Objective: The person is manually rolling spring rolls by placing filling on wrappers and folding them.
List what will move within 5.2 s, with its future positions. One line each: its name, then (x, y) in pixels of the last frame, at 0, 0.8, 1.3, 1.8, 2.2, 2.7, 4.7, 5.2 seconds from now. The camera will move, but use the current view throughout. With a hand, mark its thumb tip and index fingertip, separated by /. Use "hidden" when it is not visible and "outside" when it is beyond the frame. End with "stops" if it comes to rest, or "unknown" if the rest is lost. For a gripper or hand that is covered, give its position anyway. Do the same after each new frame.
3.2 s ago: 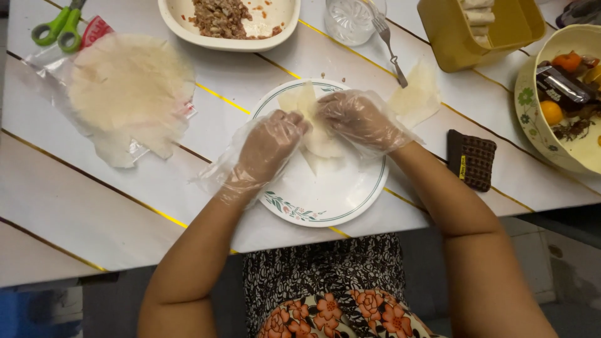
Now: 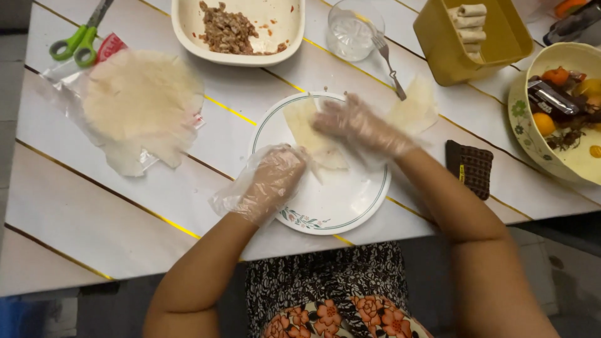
spring roll (wrapper folded around filling): (315, 136) (315, 134) (317, 136) (317, 135) (316, 134) (325, 142) stops
left hand: (291, 167)/(291, 156) (280, 146)/(295, 148) (280, 152)/(282, 148) (277, 146)/(299, 146) (280, 154)/(283, 150) (295, 157)/(292, 144) (241, 100)/(238, 63) (253, 100)/(256, 62)
right hand: (337, 106)/(320, 103) (357, 102)/(325, 111) (342, 97)/(310, 112) (401, 27)/(398, 30) (370, 106)/(339, 115) (399, 119)/(394, 104) outside outside

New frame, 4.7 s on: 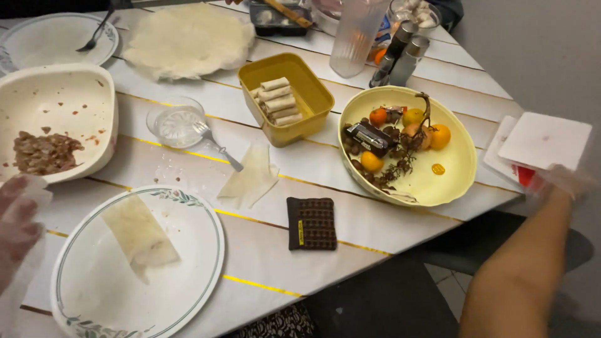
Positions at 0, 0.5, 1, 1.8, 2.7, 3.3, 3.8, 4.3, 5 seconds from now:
spring roll (wrapper folded around filling): (141, 237) (141, 237) (141, 237) (154, 225) (144, 229) (132, 232) (131, 227) (123, 229) (118, 225)
flat white square board: (545, 143) (478, 37) hidden hidden hidden hidden hidden hidden hidden
left hand: (20, 218)/(22, 181) outside outside (143, 253)/(162, 232) (126, 252)/(143, 243) (156, 264)/(150, 244) (153, 239)/(152, 240) (148, 240)/(151, 228) (135, 255)/(135, 264)
right hand: (576, 180)/(574, 184) (533, 43)/(534, 46) (312, 61)/(302, 53) (176, 220)/(153, 217) (188, 226)/(172, 231) (178, 238)/(172, 239) (148, 236)/(161, 231) (158, 239)/(146, 234) (162, 245)/(147, 236)

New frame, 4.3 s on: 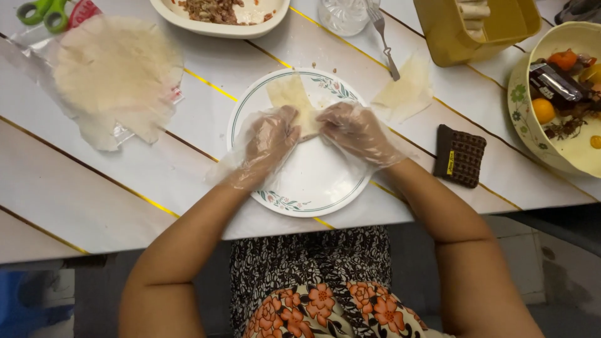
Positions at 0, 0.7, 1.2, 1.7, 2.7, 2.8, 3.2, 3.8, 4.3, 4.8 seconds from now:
spring roll (wrapper folded around filling): (297, 109) (294, 104) (294, 104) (291, 99) (292, 97) (291, 97) (290, 102) (292, 100) (290, 103) (289, 96)
left hand: (304, 127)/(306, 116) (299, 139)/(292, 146) (297, 135)/(287, 133) (295, 121)/(292, 130) (292, 111)/(288, 122) (290, 107)/(286, 121) (285, 98)/(280, 112) (291, 106)/(283, 119) (291, 106)/(280, 116) (290, 114)/(280, 127)
right hand: (322, 129)/(316, 121) (320, 136)/(310, 123) (310, 132)/(308, 119) (305, 119)/(305, 118) (303, 119)/(301, 111) (300, 116)/(297, 106) (301, 117)/(300, 112) (298, 116)/(300, 110) (298, 119)/(302, 114) (297, 114)/(301, 113)

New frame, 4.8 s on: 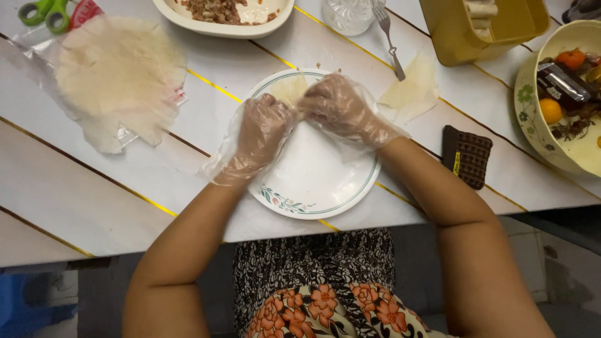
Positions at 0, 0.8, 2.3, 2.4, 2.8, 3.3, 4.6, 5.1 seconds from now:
spring roll (wrapper folded around filling): (294, 96) (294, 96) (300, 107) (300, 106) (297, 104) (297, 101) (306, 105) (309, 100)
left hand: (294, 113)/(284, 127) (285, 109)/(281, 123) (276, 108)/(272, 109) (292, 115)/(286, 123) (295, 109)/(287, 112) (288, 98)/(283, 107) (304, 110)/(301, 92) (306, 111)/(300, 92)
right hand: (303, 114)/(306, 113) (300, 113)/(302, 110) (328, 84)/(319, 101) (317, 107)/(306, 114) (302, 109)/(303, 107) (299, 105)/(303, 99) (310, 118)/(303, 98) (312, 109)/(310, 89)

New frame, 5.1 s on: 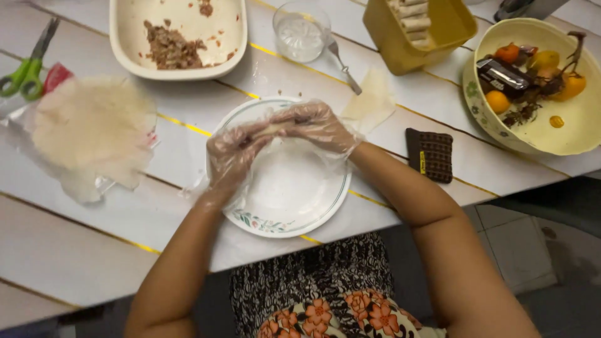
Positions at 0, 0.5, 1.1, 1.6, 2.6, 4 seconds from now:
spring roll (wrapper folded around filling): (272, 130) (280, 124) (277, 130) (266, 135) outside outside
left hand: (271, 140)/(263, 124) (272, 140)/(263, 123) (277, 141)/(267, 132) (271, 142)/(262, 134) (243, 133)/(240, 115) (245, 129)/(249, 120)
right hand: (275, 137)/(271, 120) (279, 136)/(274, 114) (282, 140)/(277, 126) (285, 133)/(280, 124) outside outside

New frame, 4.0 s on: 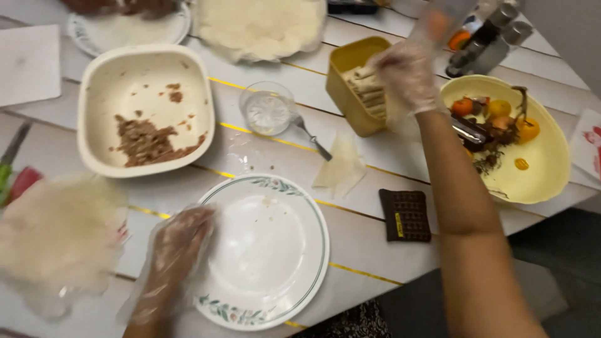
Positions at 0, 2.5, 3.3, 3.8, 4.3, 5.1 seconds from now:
single thin spring roll wrapper: hidden (250, 17) (284, 307) (231, 226) (242, 247) (224, 251)
right hand: (372, 67)/(372, 71) outside (273, 222)/(263, 198) (282, 181)/(281, 173) (292, 233)/(275, 223) (173, 132)/(168, 126)

